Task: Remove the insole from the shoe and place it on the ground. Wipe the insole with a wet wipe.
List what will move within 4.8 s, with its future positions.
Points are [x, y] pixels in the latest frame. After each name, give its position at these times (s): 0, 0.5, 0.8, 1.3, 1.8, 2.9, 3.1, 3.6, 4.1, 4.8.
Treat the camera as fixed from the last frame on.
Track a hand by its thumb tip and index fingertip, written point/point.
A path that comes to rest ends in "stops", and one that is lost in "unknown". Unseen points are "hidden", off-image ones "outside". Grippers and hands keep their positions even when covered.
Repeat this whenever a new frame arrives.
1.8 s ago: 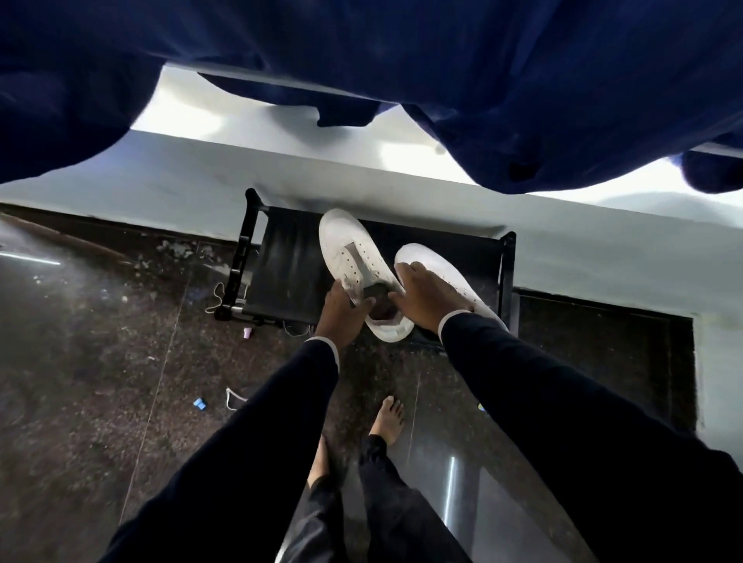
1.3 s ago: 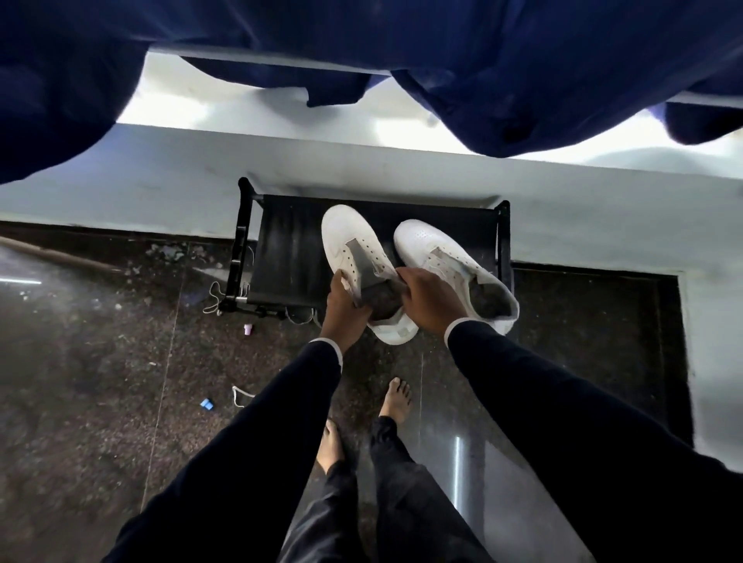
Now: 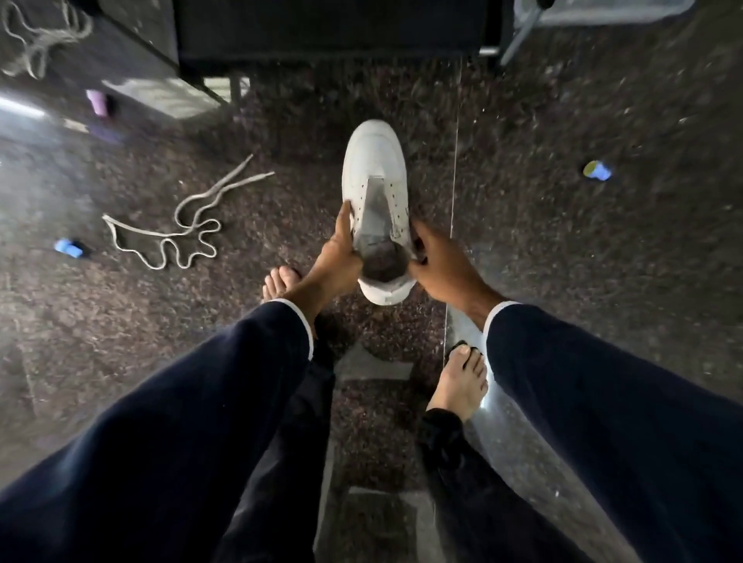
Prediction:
white sneaker: hidden hidden hidden hidden hidden [458, 204] [447, 203] [442, 212] stops
left hand: [353, 263]/[344, 204] [372, 257]/[359, 211] [343, 139]/[383, 46] unknown
right hand: [409, 267]/[402, 223] [418, 257]/[426, 209] [501, 99]/outside unknown

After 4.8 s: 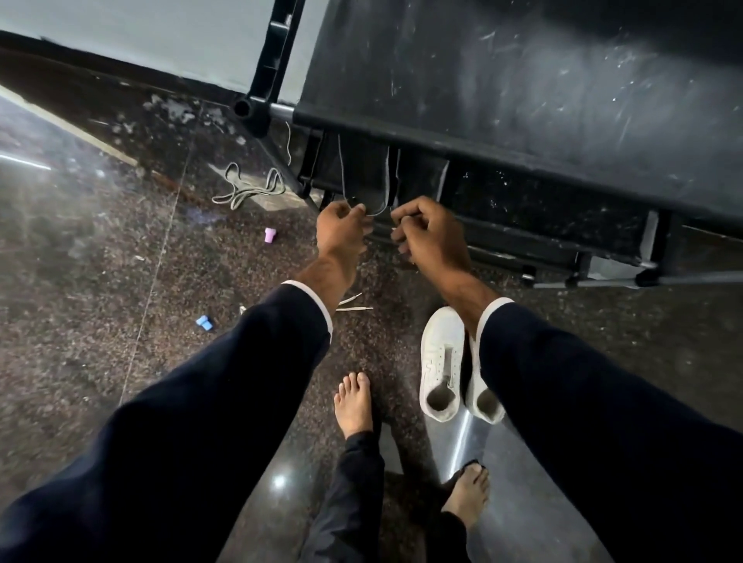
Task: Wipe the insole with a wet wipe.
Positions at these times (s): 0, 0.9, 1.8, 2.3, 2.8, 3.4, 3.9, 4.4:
black insole with a gray spot: [363, 176] [455, 390] [729, 427] outside [650, 302] [622, 293] [676, 316] outside
white wet wipe: hidden hidden [584, 225] [584, 225] [584, 225] [570, 228] [631, 234] outside
left hand: [358, 206]/[358, 210] [419, 398]/[411, 374] [675, 417]/[652, 392] [730, 340]/[733, 322] [617, 309]/[611, 298] [596, 302]/[589, 291] [643, 322]/[634, 309] outside
right hand: [409, 224]/[395, 219] [484, 421]/[477, 395] [722, 377]/[728, 382] outside [637, 236]/[638, 238] [582, 224]/[579, 217] [643, 230]/[644, 232] outside

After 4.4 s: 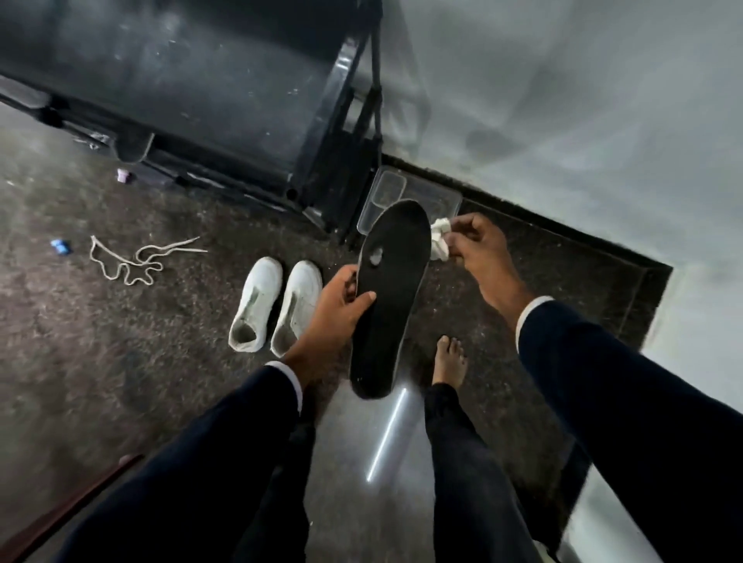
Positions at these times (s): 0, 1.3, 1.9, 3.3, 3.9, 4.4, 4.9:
black insole with a gray spot: [388, 296] [173, 321] [170, 311] [111, 432] [113, 436] [105, 437] [104, 429]
white wet wipe: [440, 238] [216, 311] [196, 292] [110, 393] [102, 399] [97, 404] [96, 405]
left hand: [374, 294]/[373, 279] [167, 312]/[177, 298] [162, 299]/[167, 281] [103, 423]/[113, 381] [111, 424]/[115, 385] [103, 428]/[113, 385] [104, 418]/[106, 384]
right hand: [446, 239]/[446, 229] [220, 310]/[221, 305] [200, 293]/[202, 285] [123, 389]/[116, 380] [114, 395]/[110, 389] [109, 399]/[102, 393] [109, 400]/[103, 394]

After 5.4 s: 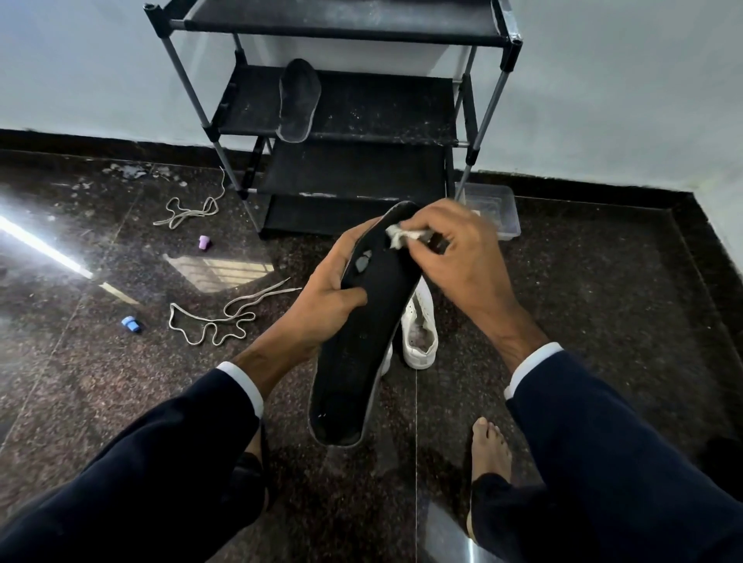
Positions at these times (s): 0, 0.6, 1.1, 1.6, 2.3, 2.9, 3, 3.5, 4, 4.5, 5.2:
black insole with a gray spot: [362, 323] [357, 314] [359, 307] [358, 299] [388, 282] [392, 294] [387, 296] [385, 289] [389, 288] [397, 294] [385, 277]
white wet wipe: [403, 237] [383, 257] [395, 248] [387, 262] [392, 239] [407, 233] [393, 251] [422, 225] [381, 259] [402, 234] [409, 242]
left hand: [368, 305]/[384, 234] [359, 298]/[374, 226] [355, 291]/[367, 216] [357, 283]/[364, 215] [387, 293]/[395, 240] [391, 306]/[401, 244] [389, 305]/[397, 246] [385, 300]/[394, 245] [387, 308]/[396, 253] [392, 318]/[403, 238] [382, 305]/[385, 231]
right hand: [409, 235]/[405, 227] [389, 257]/[383, 249] [402, 248]/[396, 240] [393, 262]/[387, 255] [398, 238]/[393, 225] [409, 233]/[406, 224] [395, 248]/[391, 240] [418, 222]/[417, 211] [383, 258]/[377, 247] [402, 232]/[401, 223] [409, 244]/[405, 236]

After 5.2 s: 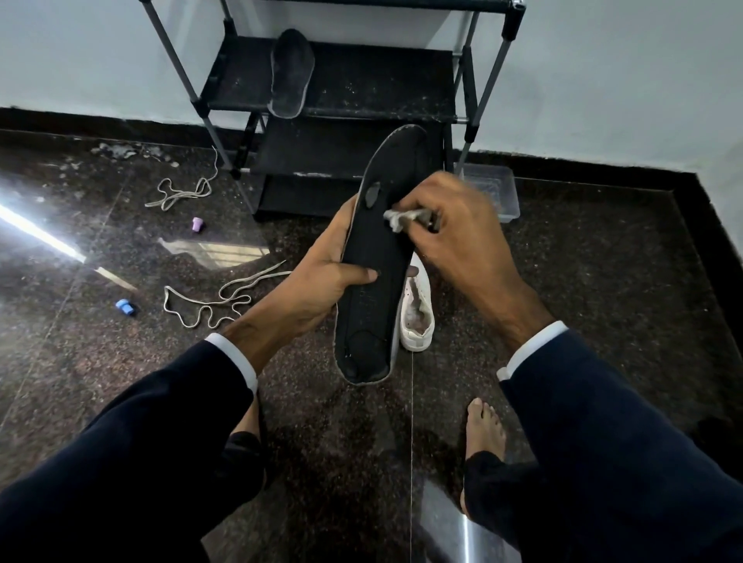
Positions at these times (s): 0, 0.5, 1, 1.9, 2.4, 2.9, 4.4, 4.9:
black insole with a gray spot: [378, 255] [371, 244] [371, 228] [386, 217] [379, 212] [373, 201] [359, 175] [346, 163]
white wet wipe: [404, 218] [391, 245] [386, 242] [383, 229] [354, 280] [372, 255] [369, 265] [366, 268]
left hand: [376, 284]/[379, 208] [368, 274]/[373, 201] [361, 236]/[366, 221] [350, 211]/[395, 224] [338, 211]/[374, 219] [329, 207]/[366, 206] [331, 206]/[367, 213] [322, 199]/[370, 209]
right hand: [404, 220]/[399, 212] [396, 246]/[387, 240] [391, 243]/[381, 236] [381, 228]/[376, 217] [360, 278]/[350, 272] [375, 259]/[370, 248] [370, 266]/[364, 255] [367, 269]/[360, 260]

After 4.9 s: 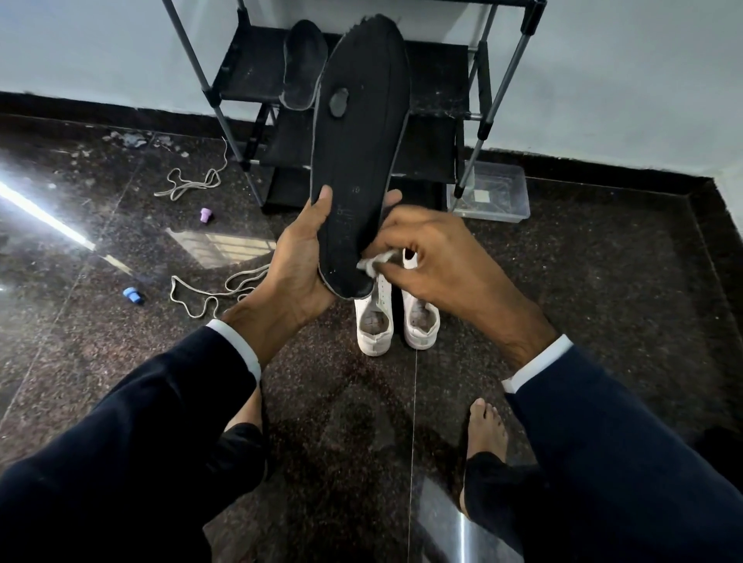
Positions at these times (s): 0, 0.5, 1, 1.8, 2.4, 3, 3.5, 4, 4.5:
black insole with a gray spot: [359, 157] [353, 152] [373, 152] [363, 151] [346, 155] [324, 138] [358, 149] [320, 136] [370, 159]
white wet wipe: [375, 263] [390, 258] [358, 250] [340, 271] [391, 224] [352, 314] [376, 224] [362, 310] [387, 223]
left hand: [333, 192]/[381, 204] [329, 188]/[364, 189] [341, 194]/[380, 202] [333, 189]/[379, 200] [341, 194]/[353, 183] [307, 175]/[346, 174] [354, 203]/[364, 184] [317, 190]/[327, 166] [356, 215]/[370, 192]
right hand: [376, 265]/[369, 255] [388, 266]/[383, 250] [370, 251]/[359, 240] [347, 268]/[339, 261] [388, 232]/[390, 213] [358, 311]/[344, 306] [389, 226]/[380, 212] [365, 309]/[353, 302] [399, 225]/[388, 208]

